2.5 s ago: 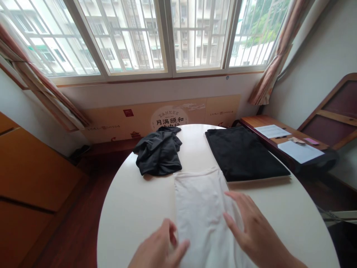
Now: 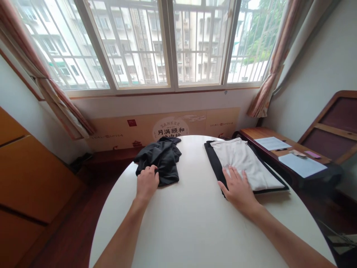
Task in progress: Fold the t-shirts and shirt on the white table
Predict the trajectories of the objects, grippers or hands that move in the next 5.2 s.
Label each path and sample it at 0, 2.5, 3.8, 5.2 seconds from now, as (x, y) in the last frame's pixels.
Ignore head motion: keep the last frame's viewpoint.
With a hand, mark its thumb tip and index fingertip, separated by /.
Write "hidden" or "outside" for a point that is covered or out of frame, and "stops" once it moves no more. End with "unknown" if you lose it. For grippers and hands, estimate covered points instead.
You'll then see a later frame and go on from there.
black Nike t-shirt: (158, 165) (208, 204) (206, 201) (216, 203)
left hand: (157, 173)/(156, 169) (195, 194)/(194, 191) (195, 188)/(195, 194) (169, 170)/(168, 172)
right hand: (221, 182)/(223, 169) (234, 172)/(230, 178) (232, 181)/(225, 180) (236, 173)/(244, 178)

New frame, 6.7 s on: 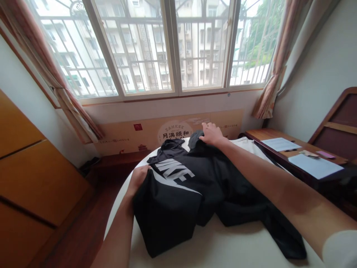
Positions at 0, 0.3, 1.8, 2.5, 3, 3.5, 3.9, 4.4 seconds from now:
black Nike t-shirt: (206, 186) (206, 191) (227, 209) (223, 200) (203, 188) (199, 188) (199, 186) (202, 189)
right hand: (201, 138)/(205, 128) (223, 155)/(229, 150) (243, 177)/(235, 175) (233, 172)/(235, 169) (222, 146)/(223, 145) (233, 162)/(240, 161) (249, 147)/(246, 153) (233, 172)/(242, 181)

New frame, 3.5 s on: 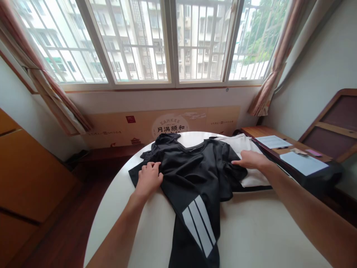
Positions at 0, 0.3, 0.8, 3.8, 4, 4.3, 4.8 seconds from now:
black Nike t-shirt: (194, 186) (194, 185) (198, 189) (209, 206) (208, 203) (208, 203) (201, 195)
left hand: (161, 173)/(160, 164) (154, 170)/(156, 169) (188, 182)/(191, 182) (154, 143)/(153, 143) (156, 147)/(152, 143) (162, 144)/(156, 148) (154, 139)/(152, 140)
right hand: (230, 159)/(237, 158) (247, 144)/(244, 151) (231, 170)/(239, 180) (262, 147)/(261, 144) (266, 159)/(265, 156) (232, 141)/(232, 137) (222, 134)/(223, 133)

